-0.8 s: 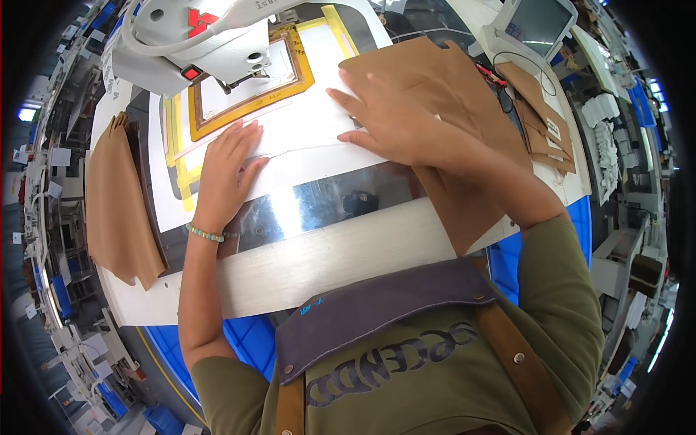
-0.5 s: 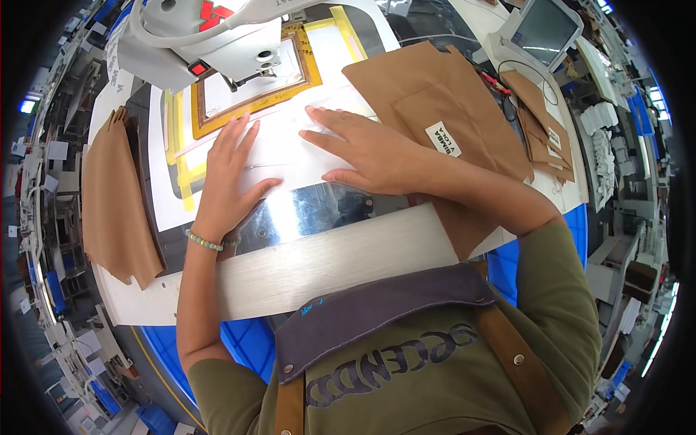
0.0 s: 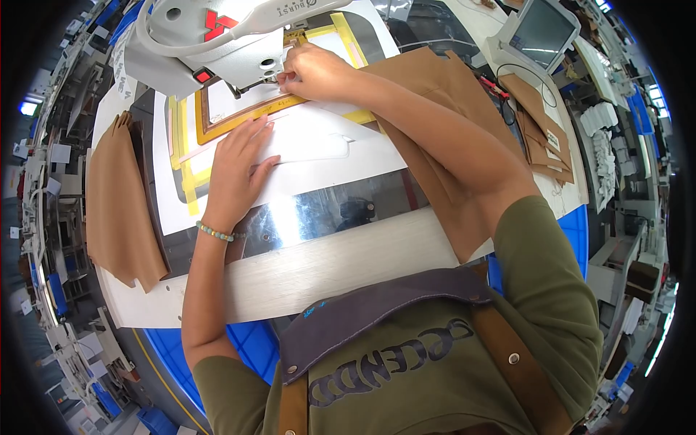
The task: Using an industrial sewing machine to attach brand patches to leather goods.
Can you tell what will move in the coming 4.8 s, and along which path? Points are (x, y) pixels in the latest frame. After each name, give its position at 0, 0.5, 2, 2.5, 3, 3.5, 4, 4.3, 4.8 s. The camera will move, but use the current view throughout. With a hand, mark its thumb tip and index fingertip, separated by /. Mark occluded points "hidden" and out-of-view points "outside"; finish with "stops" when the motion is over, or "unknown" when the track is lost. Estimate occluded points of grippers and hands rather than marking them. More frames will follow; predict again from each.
white backing strip: (304, 149) (304, 149) (304, 149) (276, 158) (251, 161) (268, 166) (272, 164) (272, 164) (276, 157)
left hand: (275, 161)/(271, 126) (260, 173)/(238, 136) (224, 179)/(189, 152) (243, 178)/(227, 133) (214, 177)/(207, 152) (248, 183)/(216, 144) (255, 184)/(217, 141) (233, 170)/(196, 136) (228, 169)/(230, 154)
right hand: (288, 86)/(286, 85) (341, 112)/(337, 87) (331, 154)/(323, 110) (318, 171)/(293, 143) (299, 147)/(270, 140) (326, 189)/(301, 153) (309, 212)/(299, 156) (301, 179)/(293, 138) (353, 123)/(348, 119)

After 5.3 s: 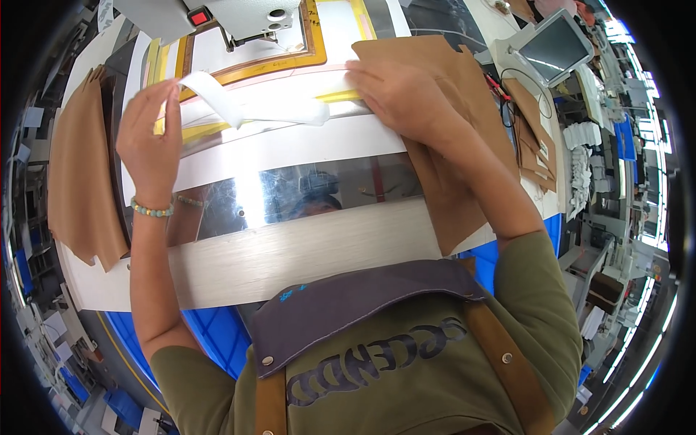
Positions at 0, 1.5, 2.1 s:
white backing strip: (252, 112) (277, 119) (271, 114)
white backing strip: hidden (326, 104) (369, 62)
left hand: (176, 93)/(175, 83) (223, 129)/(224, 100) (297, 122)/(277, 36)
right hand: (367, 89)/(357, 77) (368, 100)/(357, 92) (383, 14)/(364, 3)

